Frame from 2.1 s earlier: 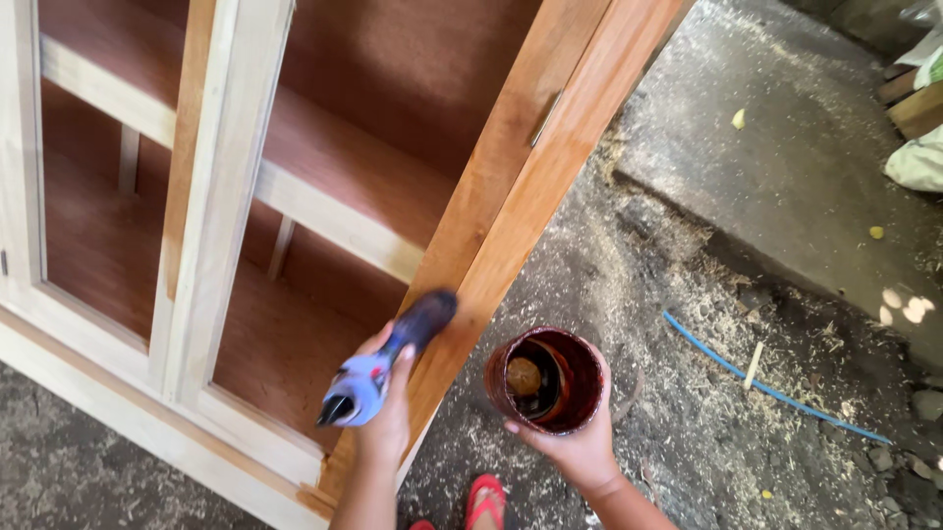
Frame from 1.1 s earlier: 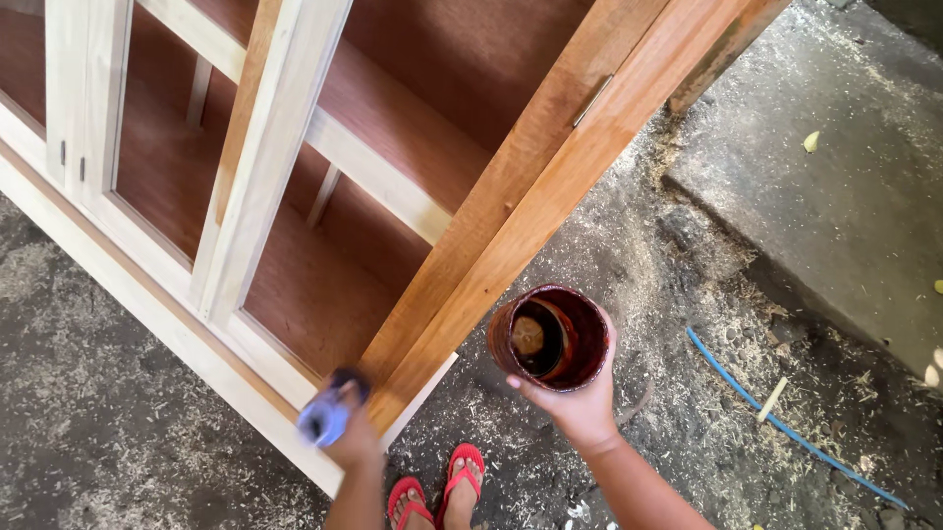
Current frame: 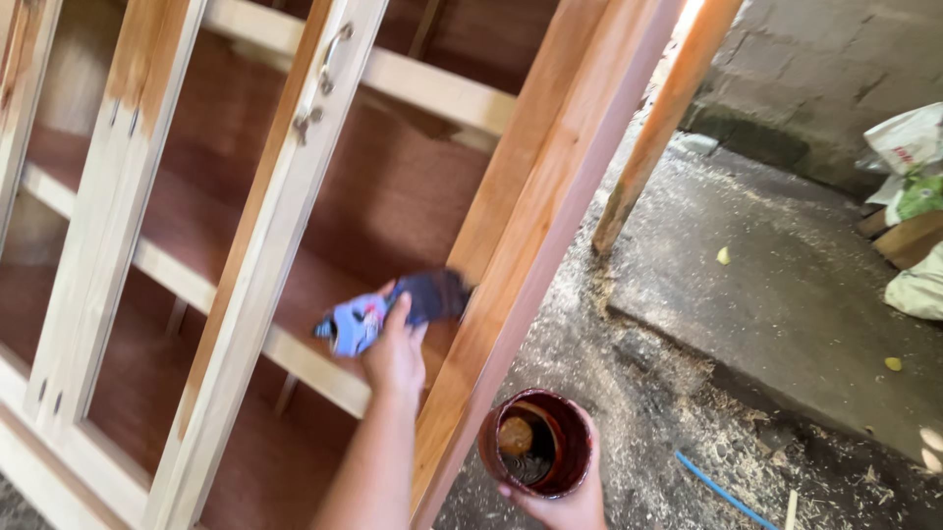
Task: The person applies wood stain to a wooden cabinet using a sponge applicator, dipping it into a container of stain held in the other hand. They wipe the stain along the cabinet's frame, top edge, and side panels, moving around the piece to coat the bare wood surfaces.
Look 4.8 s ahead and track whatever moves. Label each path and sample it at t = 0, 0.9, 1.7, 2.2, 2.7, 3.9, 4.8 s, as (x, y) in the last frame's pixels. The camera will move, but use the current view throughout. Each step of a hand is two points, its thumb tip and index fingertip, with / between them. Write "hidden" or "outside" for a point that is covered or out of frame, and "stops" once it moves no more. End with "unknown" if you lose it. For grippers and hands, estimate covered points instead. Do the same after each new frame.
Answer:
blue and purple stain applicator: (389, 311) (343, 444) outside outside outside outside (556, 184)
dark red stain container: (536, 443) outside outside outside outside outside (590, 385)
left hand: (403, 297)/(394, 282) (361, 432)/(352, 415) outside outside outside outside (571, 202)/(587, 194)
right hand: (503, 489)/(570, 406) outside/(538, 529) outside outside outside outside (547, 398)/(630, 357)

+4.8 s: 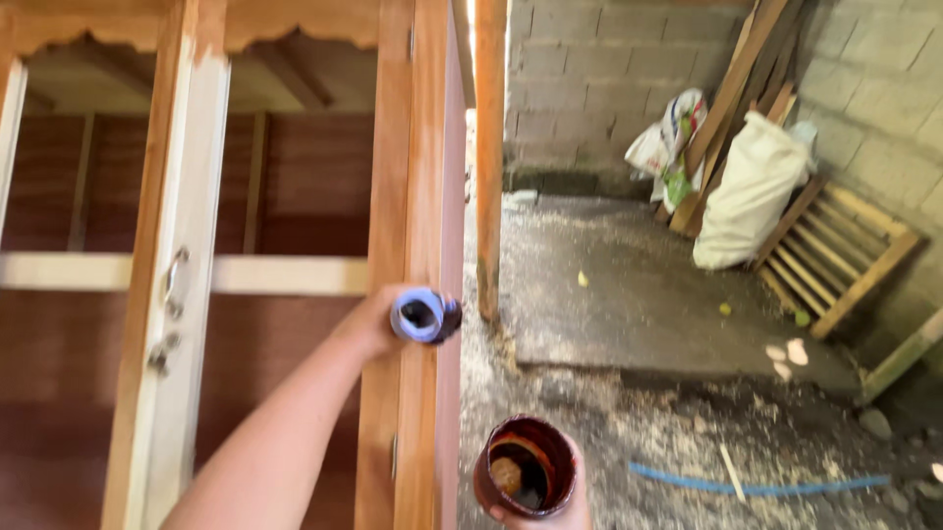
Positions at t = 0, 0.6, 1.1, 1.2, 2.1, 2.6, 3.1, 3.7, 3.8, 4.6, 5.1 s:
blue and purple stain applicator: (424, 315) (423, 265) (409, 485) (415, 436) (414, 115) (359, 265) (371, 53) (382, 281) (384, 334) (372, 367) outside
dark red stain container: (525, 470) (523, 422) (516, 499) (517, 481) (519, 314) (505, 316) (520, 303) (511, 385) (512, 430) outside outside
left hand: (443, 325)/(452, 314) (427, 244)/(437, 255) (434, 479)/(445, 469) (438, 451)/(447, 430) (425, 94)/(433, 98) (367, 282)/(378, 264) (385, 63)/(387, 48) (401, 277)/(405, 272) (405, 325)/(408, 318) (389, 371)/(393, 340) outside
right hand: (496, 503)/(544, 427) (491, 455)/(548, 385) outside/(542, 458) (481, 517)/(541, 442) (494, 341)/(532, 284) (478, 344)/(520, 290) (493, 332)/(540, 278) (477, 426)/(532, 358) (474, 475)/(536, 401) outside/(574, 490) outside

